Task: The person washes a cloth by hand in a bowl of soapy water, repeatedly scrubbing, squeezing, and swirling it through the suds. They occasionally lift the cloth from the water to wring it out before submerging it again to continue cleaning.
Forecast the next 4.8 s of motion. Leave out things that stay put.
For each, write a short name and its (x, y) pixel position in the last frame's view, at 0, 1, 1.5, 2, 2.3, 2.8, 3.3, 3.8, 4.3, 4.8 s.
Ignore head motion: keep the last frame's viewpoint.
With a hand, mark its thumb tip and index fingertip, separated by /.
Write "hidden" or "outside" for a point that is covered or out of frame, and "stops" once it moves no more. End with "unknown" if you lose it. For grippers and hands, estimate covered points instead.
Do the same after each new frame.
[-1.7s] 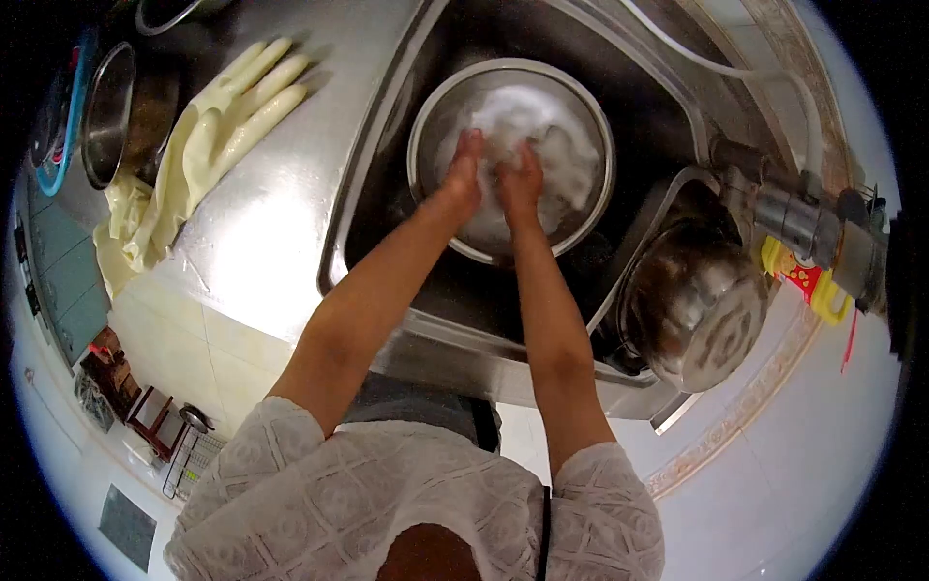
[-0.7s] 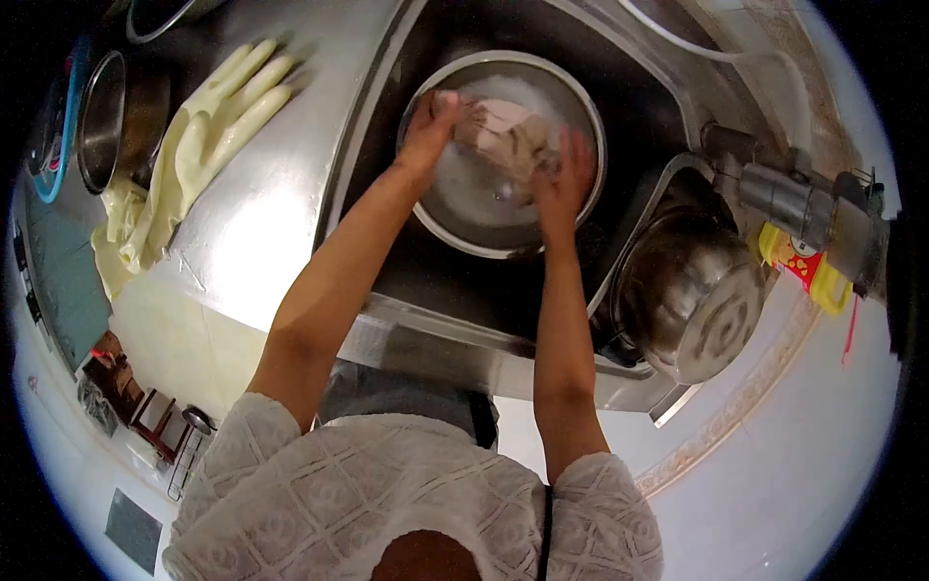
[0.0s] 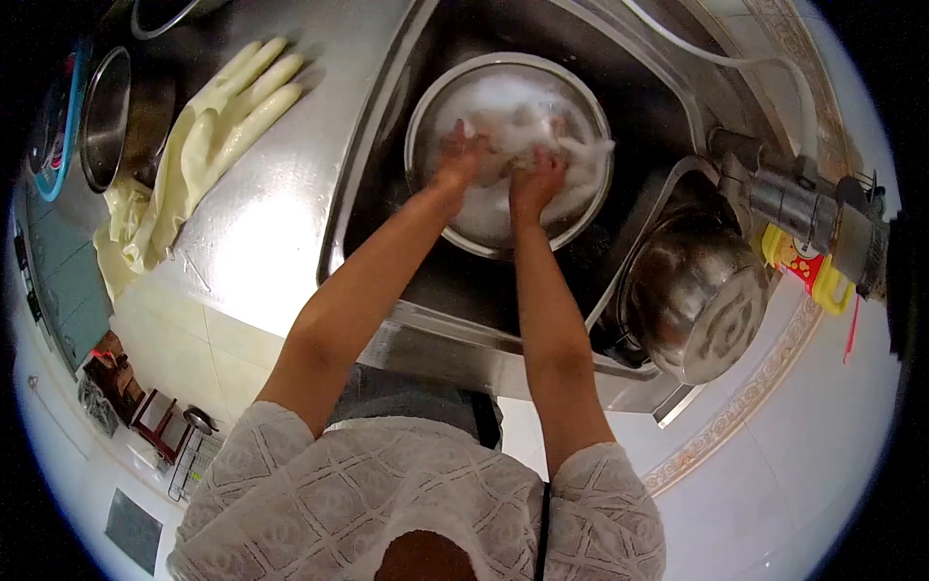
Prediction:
beige cloth: (499, 153) (518, 172) (511, 154) (489, 142) (511, 141) (476, 175) (510, 171) (495, 141) (481, 176) (492, 171)
left hand: (489, 128)/(461, 117) (520, 133)/(521, 139) (460, 122)/(467, 105) (471, 166)/(456, 120) (489, 135)/(460, 105) (480, 110)/(505, 123) (509, 116)/(521, 127) (482, 137)/(448, 119) (468, 115)/(483, 120) (492, 148)/(509, 141)
right hand: (518, 166)/(527, 138) (536, 145)/(531, 134) (588, 156)/(572, 149) (482, 183)/(493, 139) (486, 185)/(491, 144) (465, 218)/(470, 197) (525, 123)/(528, 131) (497, 173)/(520, 137) (489, 189)/(485, 167) (459, 170)/(481, 139)

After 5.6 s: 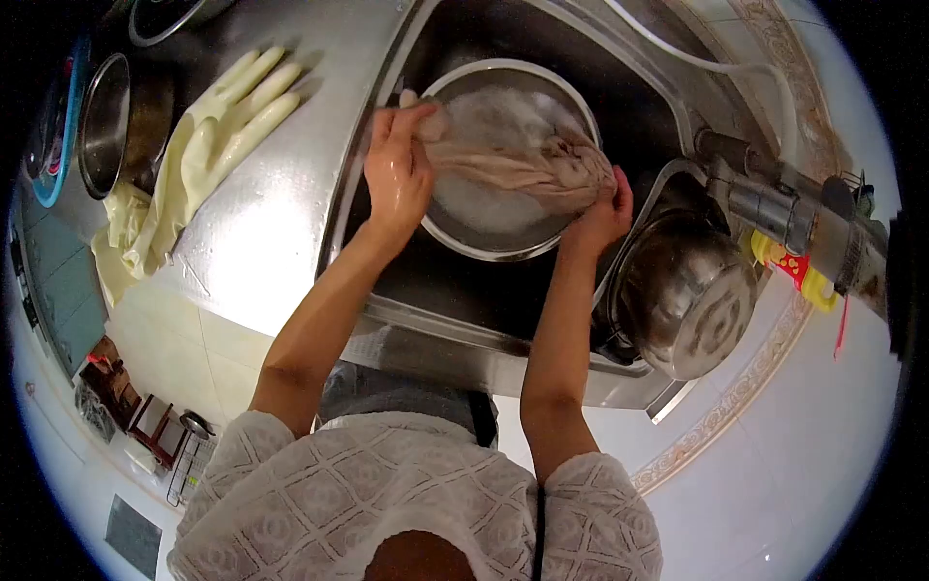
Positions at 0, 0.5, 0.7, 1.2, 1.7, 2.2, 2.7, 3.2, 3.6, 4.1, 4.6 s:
beige cloth: (515, 167) (551, 154) (517, 163) (472, 182) (494, 192) (517, 163) (474, 150) (493, 142) (480, 163) (491, 144) (479, 145)
left hand: (405, 138)/(429, 104) (524, 187)/(523, 156) (485, 141)/(502, 138) (433, 129)/(482, 140) (392, 124)/(411, 119) (415, 112)/(423, 103) (468, 145)/(436, 125) (462, 122)/(462, 126) (479, 136)/(504, 139) (475, 118)/(451, 101) (459, 145)/(433, 138)
right hand: (609, 171)/(618, 158) (603, 174)/(612, 138) (600, 162)/(607, 149) (522, 162)/(510, 156) (563, 239)/(586, 187) (580, 175)/(592, 176) (493, 195)/(499, 146) (498, 160)/(505, 139) (444, 215)/(452, 186) (509, 158)/(524, 141) (497, 170)/(509, 153)

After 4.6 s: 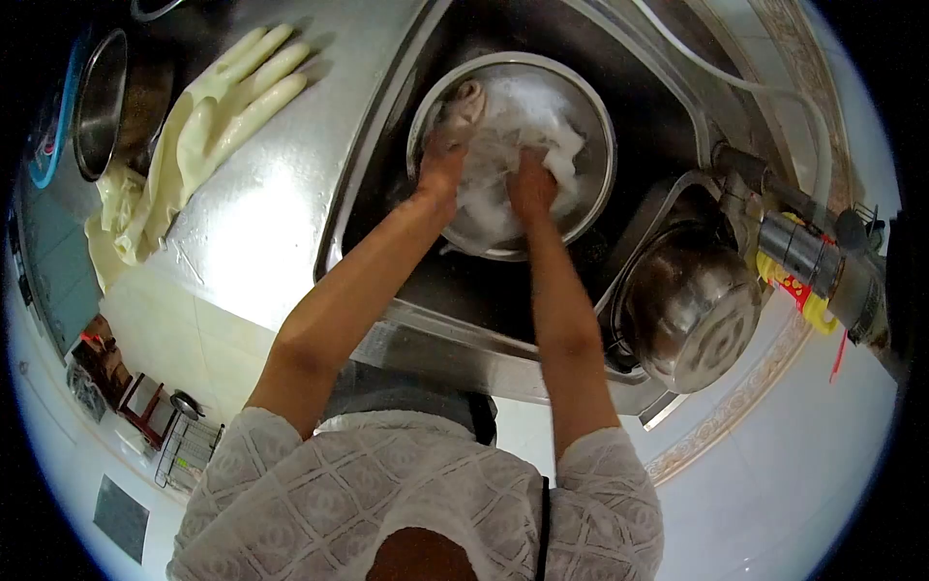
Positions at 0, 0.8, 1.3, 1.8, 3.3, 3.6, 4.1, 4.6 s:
beige cloth: (491, 138) (498, 180) (515, 183) (512, 156) (482, 179) (501, 166) (509, 146) (499, 146)
left hand: (472, 137)/(444, 128) (477, 108)/(509, 119) (520, 144)/(525, 144) (502, 152)/(497, 102) (478, 111)/(503, 125) (493, 128)/(521, 133) (480, 112)/(452, 106) (478, 127)/(457, 118)
right hand: (507, 164)/(520, 148) (493, 225)/(513, 196) (530, 137)/(531, 127) (553, 165)/(552, 157) (489, 234)/(480, 209) (465, 194)/(491, 167) (536, 155)/(554, 150) (503, 183)/(508, 142)

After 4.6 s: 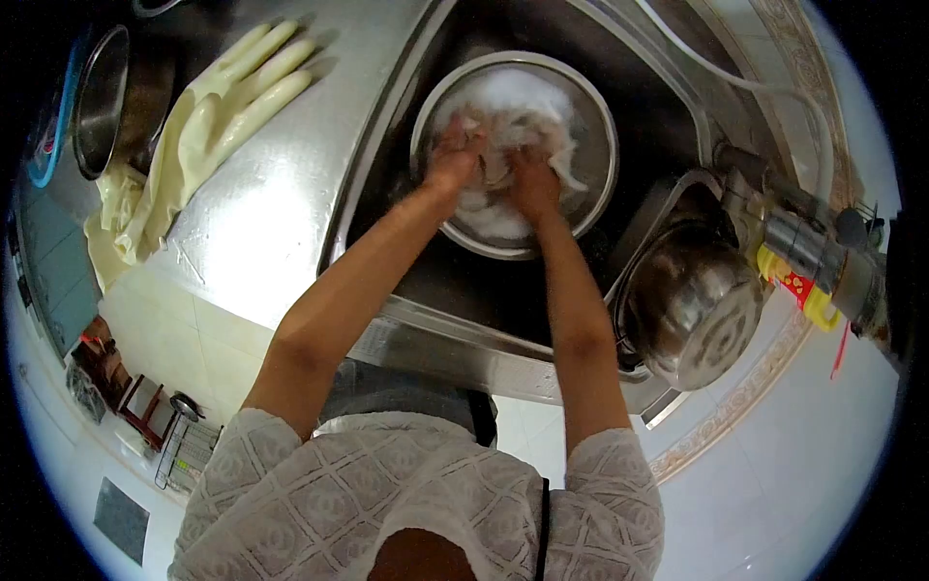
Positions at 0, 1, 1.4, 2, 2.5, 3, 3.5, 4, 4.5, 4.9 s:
beige cloth: (501, 145) (528, 167) (505, 134) (504, 145) (488, 171) (530, 163) (480, 132) (513, 144) (512, 176) (530, 172)
left hand: (481, 126)/(459, 117) (525, 121)/(532, 134) (496, 129)/(470, 87) (501, 122)/(474, 105) (507, 115)/(529, 132) (520, 123)/(524, 129) (477, 140)/(446, 127) (494, 133)/(459, 130) (507, 123)/(537, 137) (523, 143)/(535, 150)
right hand: (505, 182)/(509, 141) (518, 156)/(544, 112) (513, 161)/(545, 130) (497, 147)/(506, 126) (443, 211)/(478, 168) (576, 142)/(573, 145) (510, 175)/(516, 137) (517, 157)/(544, 139) (492, 213)/(529, 165) (533, 139)/(547, 126)

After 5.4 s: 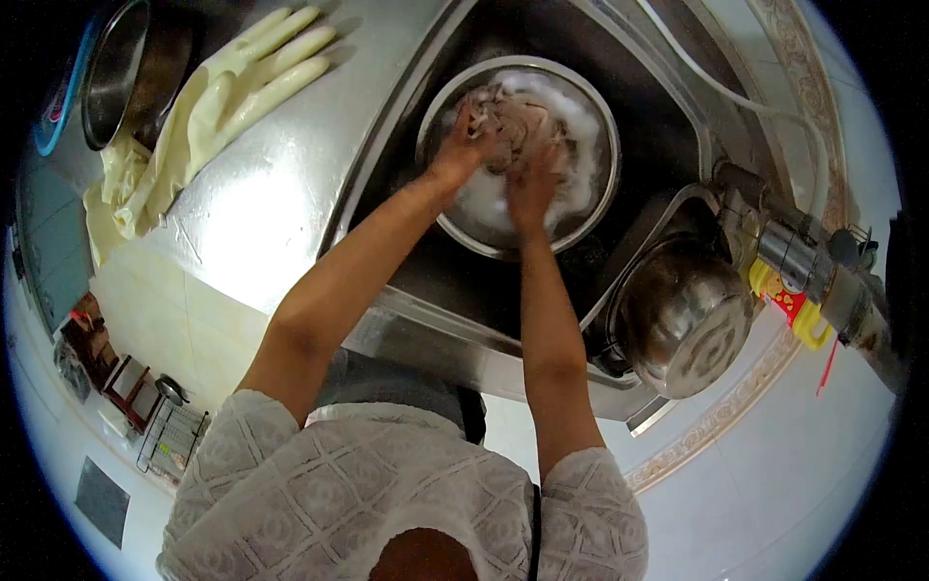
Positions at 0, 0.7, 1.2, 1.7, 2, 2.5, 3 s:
beige cloth: (514, 131) (512, 138) (525, 165) (516, 154) (495, 132) (514, 136) (573, 204)
left hand: (502, 126)/(467, 103) (500, 113)/(483, 117) (514, 126)/(540, 125) (500, 131)/(498, 138) (486, 138)/(446, 123) (506, 140)/(485, 142) (550, 182)/(558, 182)
right hand: (512, 164)/(535, 145) (513, 154)/(525, 135) (474, 194)/(497, 186) (566, 157)/(581, 153) (508, 187)/(518, 145) (511, 164)/(522, 147) (626, 187)/(644, 163)

